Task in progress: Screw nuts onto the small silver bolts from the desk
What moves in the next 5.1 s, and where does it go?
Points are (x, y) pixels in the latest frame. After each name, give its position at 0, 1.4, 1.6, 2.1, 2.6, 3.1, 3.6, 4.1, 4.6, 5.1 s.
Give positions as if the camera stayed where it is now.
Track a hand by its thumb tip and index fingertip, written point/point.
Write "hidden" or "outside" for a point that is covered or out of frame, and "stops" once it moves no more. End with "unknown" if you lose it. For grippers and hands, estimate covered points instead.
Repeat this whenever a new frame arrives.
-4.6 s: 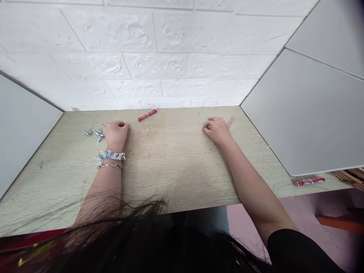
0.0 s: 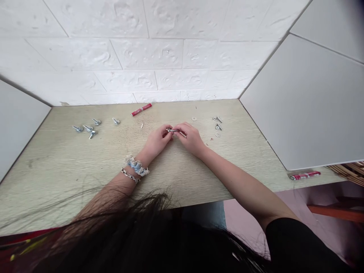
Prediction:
right hand: (175, 132)/(171, 132) (175, 134)/(171, 132) (174, 133)/(172, 131) (174, 129)/(175, 129) (175, 131)/(175, 130) (175, 133)/(171, 128) (175, 130)/(179, 139) stops

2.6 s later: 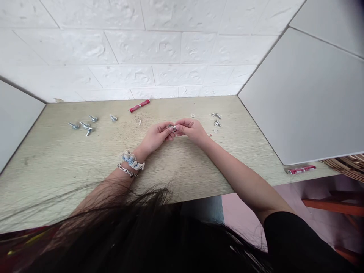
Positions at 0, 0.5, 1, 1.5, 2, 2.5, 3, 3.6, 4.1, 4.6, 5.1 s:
left hand: (178, 128)/(177, 129) (175, 127)/(174, 127) (175, 130)/(171, 129) (172, 131)/(171, 129) (174, 129)/(171, 130) (174, 130)/(171, 130) (174, 128)/(172, 132) (170, 125)/(168, 135) stops
right hand: (173, 127)/(173, 126) (174, 129)/(170, 125) (174, 126)/(177, 135) (171, 130)/(175, 137) (172, 134)/(174, 137) (173, 133)/(176, 137) (172, 134)/(177, 137) (170, 132)/(177, 139) (171, 134)/(174, 136) (170, 132)/(177, 137) (170, 135)/(170, 134)

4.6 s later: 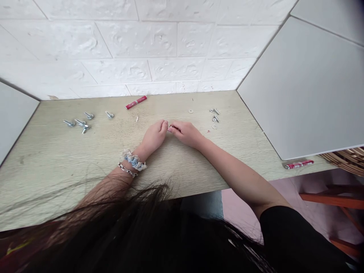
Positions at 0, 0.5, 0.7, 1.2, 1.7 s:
right hand: (168, 129)/(175, 133) (168, 132)/(167, 130) (168, 132)/(171, 134) (168, 132)/(173, 137) (169, 133)/(171, 137)

